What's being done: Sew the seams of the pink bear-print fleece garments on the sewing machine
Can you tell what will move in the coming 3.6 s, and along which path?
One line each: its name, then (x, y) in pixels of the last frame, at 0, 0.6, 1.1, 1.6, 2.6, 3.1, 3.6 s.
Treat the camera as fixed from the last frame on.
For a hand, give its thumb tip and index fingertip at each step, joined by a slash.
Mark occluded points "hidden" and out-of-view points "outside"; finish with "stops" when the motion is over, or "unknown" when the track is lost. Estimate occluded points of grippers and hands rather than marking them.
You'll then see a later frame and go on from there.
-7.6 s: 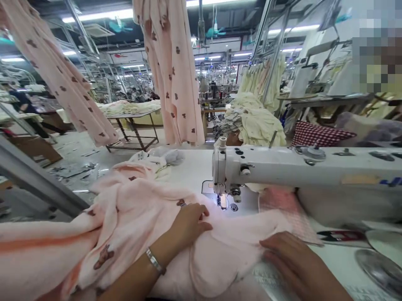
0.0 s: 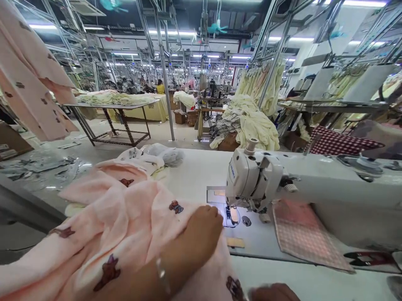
pink bear-print fleece garment: (129, 234) (142, 226) (139, 225) (143, 235) (144, 223) (143, 225) (142, 221)
left hand: (221, 227)/(220, 224) (243, 255)/(235, 224) (238, 234)/(229, 235) outside/(244, 266) (233, 251)/(230, 246) (229, 235)/(229, 240) (228, 260)/(230, 248)

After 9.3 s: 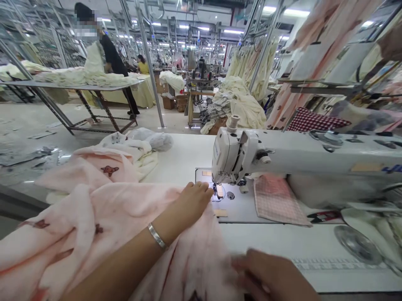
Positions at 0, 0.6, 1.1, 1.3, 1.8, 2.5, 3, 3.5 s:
pink bear-print fleece garment: (116, 222) (117, 226) (120, 208) (121, 208) (129, 208) (127, 203) (124, 194) (137, 204)
left hand: (204, 199)/(209, 203) (209, 220)/(213, 206) (212, 208)/(217, 197) (212, 208)/(216, 200) (214, 216)/(219, 216) (207, 191)/(210, 193) (204, 173)/(213, 167) (199, 208)/(207, 210)

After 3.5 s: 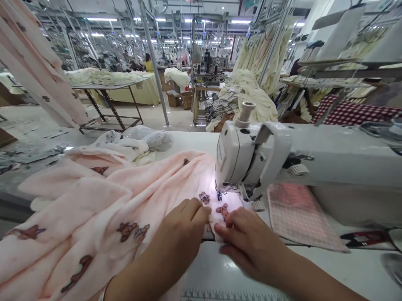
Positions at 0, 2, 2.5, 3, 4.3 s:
pink bear-print fleece garment: (119, 217) (72, 243) (73, 237) (73, 263) outside
left hand: (197, 223)/(207, 226) (211, 189)/(210, 173) (194, 178)/(199, 172) (196, 253)/(198, 238) outside
right hand: (225, 245)/(216, 230) (220, 267)/(220, 244) (230, 267)/(215, 242) (237, 298)/(222, 252) outside

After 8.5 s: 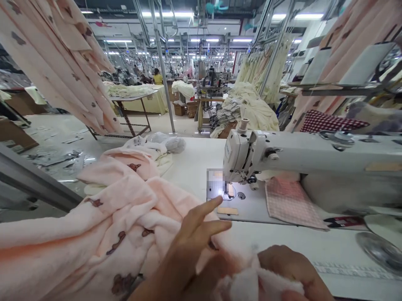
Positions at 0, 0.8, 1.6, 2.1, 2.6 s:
left hand: (229, 267)/(235, 244) (213, 254)/(221, 276) (242, 272)/(225, 295) outside (235, 291)/outside

